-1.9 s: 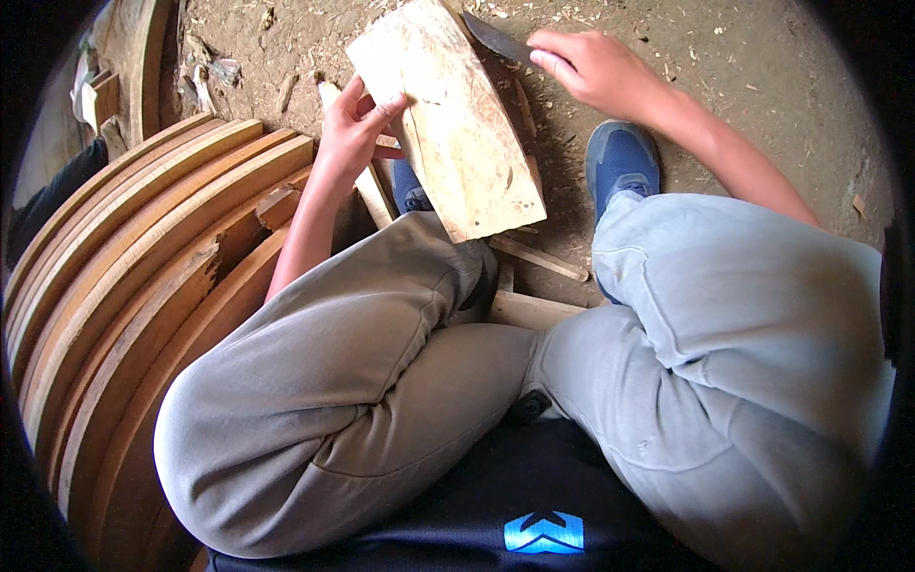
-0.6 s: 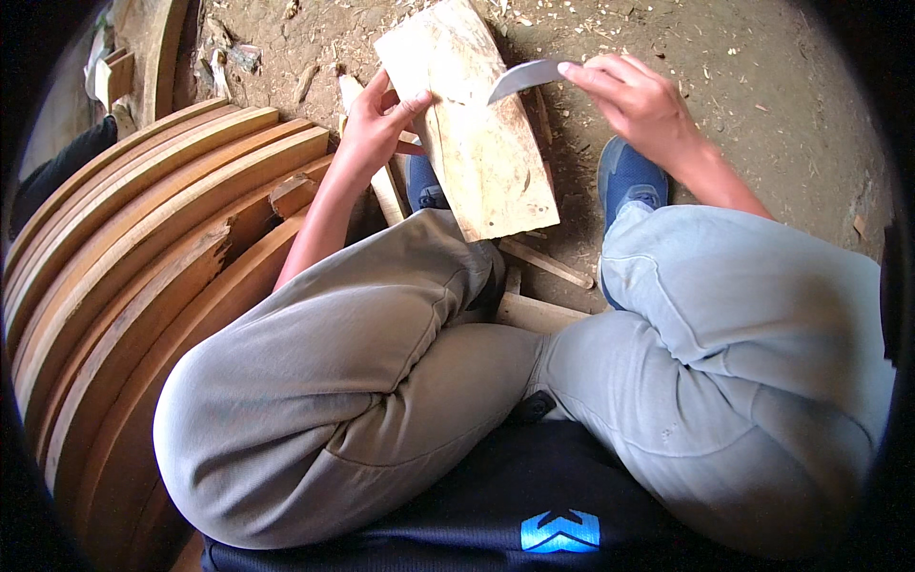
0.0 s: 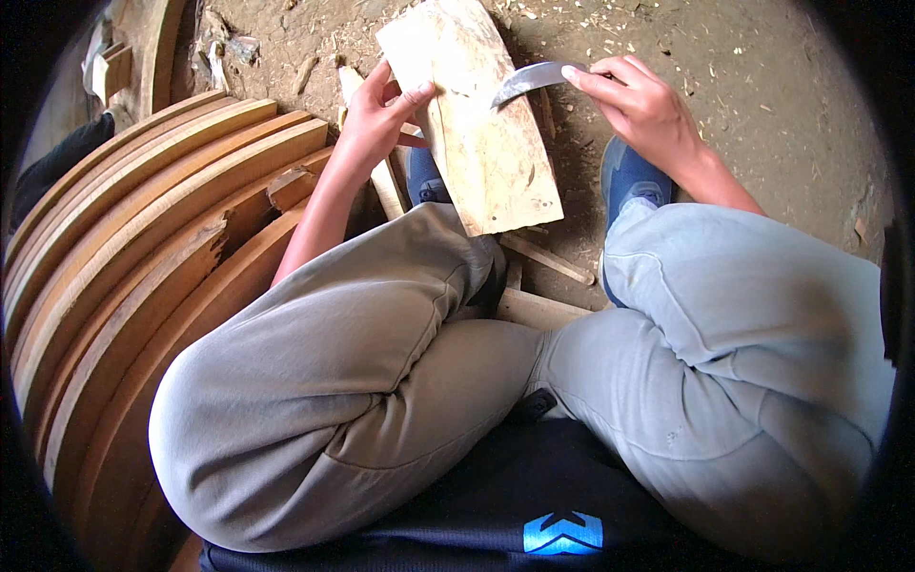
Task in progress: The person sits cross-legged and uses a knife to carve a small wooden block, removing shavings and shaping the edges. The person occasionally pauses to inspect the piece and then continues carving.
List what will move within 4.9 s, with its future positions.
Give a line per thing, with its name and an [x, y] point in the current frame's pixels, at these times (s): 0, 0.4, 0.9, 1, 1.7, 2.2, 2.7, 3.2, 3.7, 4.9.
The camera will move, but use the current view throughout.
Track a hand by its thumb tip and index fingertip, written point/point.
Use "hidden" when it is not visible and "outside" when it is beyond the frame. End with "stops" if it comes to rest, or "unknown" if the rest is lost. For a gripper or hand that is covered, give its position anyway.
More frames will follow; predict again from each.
curved knife with wooden handle: [568, 71] [560, 84] [585, 5] [609, 27] [638, 112] [616, 118] stops
short narrow wooden stick: [548, 257] [548, 257] [548, 257] [548, 257] [548, 257] [548, 257] [532, 252] [564, 266] [606, 217] [612, 151]
left hand: [433, 83]/[420, 58] [429, 81]/[422, 60] [360, 85]/[386, 86] [374, 91]/[377, 82] [395, 104]/[382, 92] [385, 106]/[382, 93] [388, 112]/[385, 99] [377, 99]/[351, 102] [356, 90]/[347, 91] [362, 88]/[346, 85]
right hand: [596, 96]/[569, 73] [588, 105]/[562, 89] [591, 5]/outside [617, 36]/[615, 24] [640, 131]/[647, 109] [597, 260]/[586, 258] [578, 262]/[573, 264] [604, 256]/[570, 263] [635, 216]/[612, 213] [633, 152]/[618, 138]

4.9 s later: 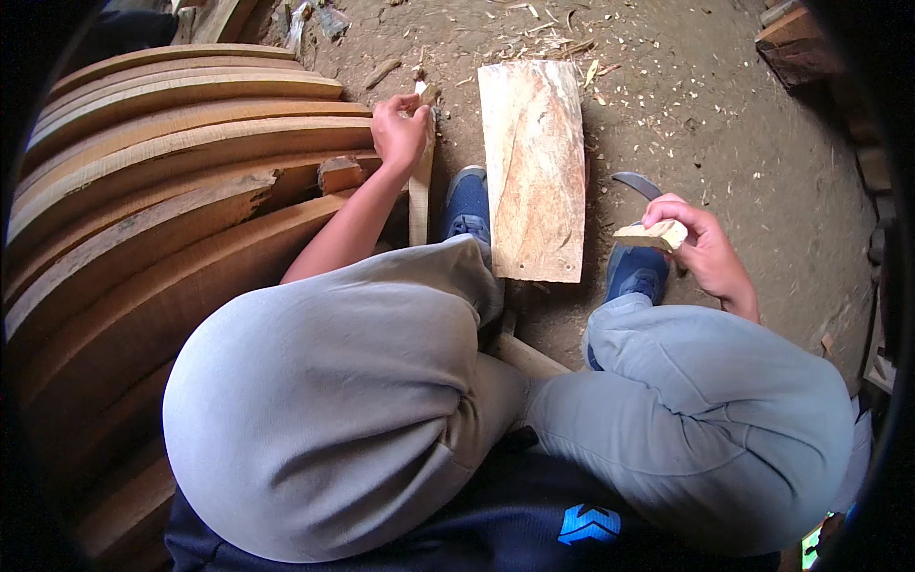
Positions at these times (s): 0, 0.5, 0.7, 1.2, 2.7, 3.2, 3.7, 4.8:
curved knife with wooden handle: [650, 190] [650, 190] [650, 190] [650, 190] [650, 190] [650, 190] [688, 221] [697, 196]
short narrow wooden stick: [648, 236] [654, 228] [659, 228] [660, 228] [623, 59] [563, 95] [529, 82] [528, 65]
left hand: [426, 107]/[412, 98] [422, 92]/[401, 85] [424, 75]/[411, 70] [413, 86]/[405, 84] outside [541, 64]/[552, 48] [489, 56]/[509, 27] [567, 20]/outside
right hand: [656, 240]/[646, 226] [661, 229]/[650, 217] [668, 227]/[656, 216] [663, 231]/[658, 218] [610, 45]/[595, 24] [664, 179]/[673, 168] [666, 233]/[687, 228] [667, 196]/[684, 208]

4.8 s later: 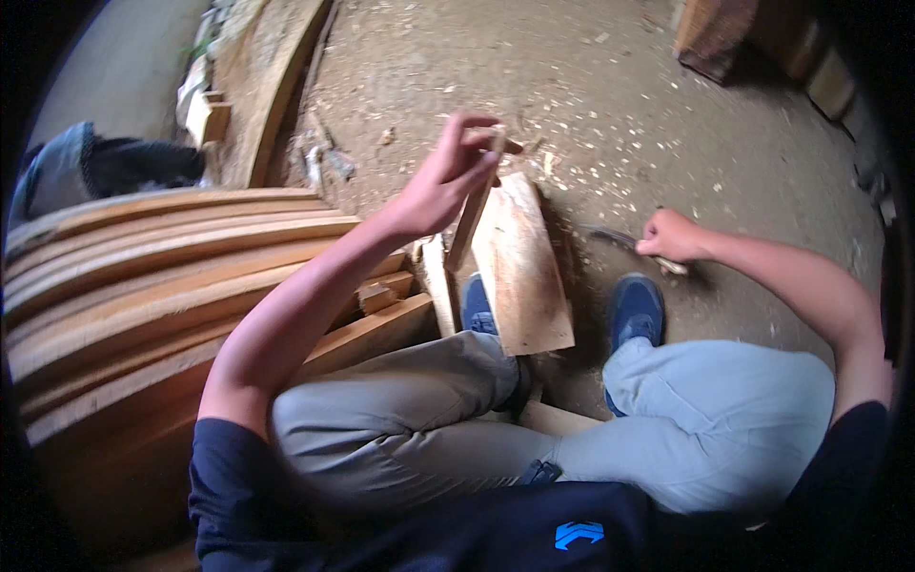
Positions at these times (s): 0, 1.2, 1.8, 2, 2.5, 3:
curved knife with wooden handle: [635, 245] [617, 185] [598, 213] [590, 232] [566, 240] [554, 237]
short narrow wooden stick: [476, 200] [495, 223] [487, 264] [486, 279] stops
left hand: [493, 154]/[493, 126] [508, 216]/[504, 196] [505, 250]/[486, 250] [508, 258]/[487, 276] [506, 255]/[487, 278] [505, 253]/[488, 270]
right hand: [638, 245]/[657, 248] [623, 181]/[628, 200] [606, 212]/[614, 225] [592, 232]/[608, 241] [569, 240]/[590, 251] [569, 261]/[581, 256]

